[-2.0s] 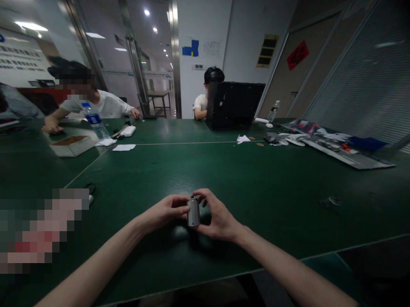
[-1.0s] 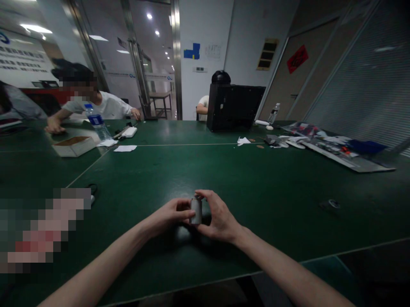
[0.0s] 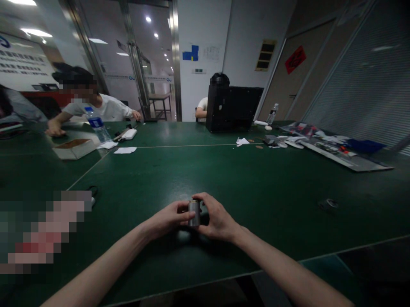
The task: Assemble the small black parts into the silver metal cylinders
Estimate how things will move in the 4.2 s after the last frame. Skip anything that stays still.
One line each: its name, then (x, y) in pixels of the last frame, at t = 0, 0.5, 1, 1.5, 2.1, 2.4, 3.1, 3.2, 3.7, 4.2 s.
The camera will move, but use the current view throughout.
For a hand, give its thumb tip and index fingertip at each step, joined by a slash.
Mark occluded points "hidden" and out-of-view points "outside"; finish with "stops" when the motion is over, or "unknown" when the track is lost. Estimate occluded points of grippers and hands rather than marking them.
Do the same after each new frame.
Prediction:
left hand: (196, 216)/(201, 212) (194, 217)/(201, 208) (195, 213)/(197, 203) (194, 208)/(201, 202) (193, 200)/(193, 196) (195, 206)/(193, 196) (196, 218)/(194, 197) (196, 217)/(194, 197) (197, 219)/(197, 199) (198, 221)/(199, 202)
right hand: (195, 226)/(193, 200) (198, 225)/(192, 199) (198, 223)/(191, 201) (196, 224)/(193, 197) (192, 227)/(191, 200) (193, 225)/(190, 198) (202, 210)/(192, 206) (203, 212)/(192, 204) (197, 216)/(193, 201) (204, 201)/(203, 201)

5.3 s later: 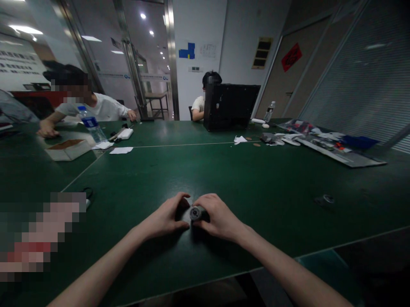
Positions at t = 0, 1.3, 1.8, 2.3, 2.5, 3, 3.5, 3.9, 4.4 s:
large silver metal cylinder: (196, 214) (358, 220) stops
small black part: hidden (203, 213) (203, 213) (194, 214) (191, 215) (193, 210) stops
left hand: (190, 226)/(193, 199) (190, 226)/(191, 199) (189, 227)/(191, 201) (189, 222)/(192, 204) (191, 218)/(192, 212) (192, 214)/(193, 214) (191, 212)/(193, 215) (191, 211)/(194, 217) (192, 214)/(195, 220)
right hand: (195, 225)/(192, 212) (328, 209)/(360, 201) (206, 221)/(202, 210) (197, 219)/(194, 218) (194, 219)/(192, 217) (194, 210)/(194, 209) (193, 213)/(193, 210) stops

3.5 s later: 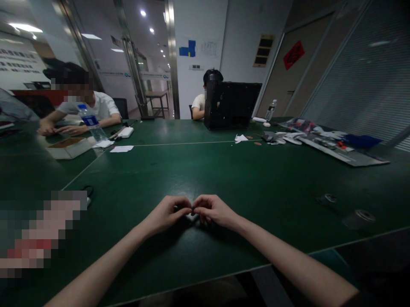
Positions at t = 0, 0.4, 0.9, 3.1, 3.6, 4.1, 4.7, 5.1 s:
small silver metal cylinder: (327, 200) (327, 200) (327, 200) (327, 200) (327, 200) (261, 205) (206, 209) (197, 211)

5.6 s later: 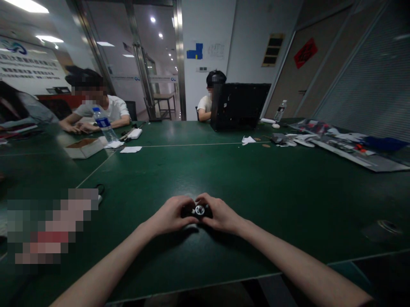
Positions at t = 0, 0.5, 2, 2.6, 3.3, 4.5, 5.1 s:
right hand: (202, 221)/(196, 203) (199, 222)/(195, 199) (199, 221)/(197, 209) (202, 220)/(195, 206) (202, 218)/(197, 208) (201, 218)/(199, 210) (200, 218)/(201, 214)

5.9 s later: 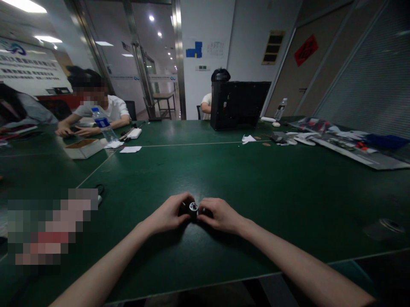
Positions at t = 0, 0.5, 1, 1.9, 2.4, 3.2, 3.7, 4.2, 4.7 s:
right hand: (200, 219)/(200, 217) (200, 221)/(200, 217) (200, 220)/(199, 217) (201, 217)/(192, 203) (199, 220)/(195, 207) (199, 217)/(195, 201) (200, 217)/(195, 199) (200, 219)/(195, 202) (199, 211)/(198, 208)

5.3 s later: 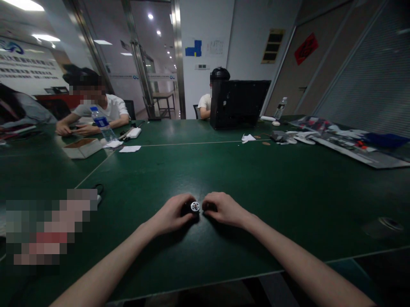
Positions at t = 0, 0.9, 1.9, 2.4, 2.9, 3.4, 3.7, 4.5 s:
small silver metal cylinder: (195, 208) (195, 208) (243, 187) (338, 199) stops
small black part: hidden hidden (205, 208) (205, 208) (205, 208) (202, 206) (200, 206) (195, 206)
left hand: (195, 215)/(198, 208) (194, 216)/(198, 207) (196, 223)/(198, 197) (197, 223)/(198, 197) (196, 224)/(198, 197) (196, 224)/(199, 200) (195, 221)/(199, 202) (193, 216)/(197, 204)
right hand: (207, 213)/(203, 211) (206, 210)/(199, 209) (247, 193)/(246, 184) (338, 199)/(341, 199) (312, 195)/(315, 185) (205, 214)/(204, 206) (202, 212)/(201, 212) (196, 207)/(194, 205)

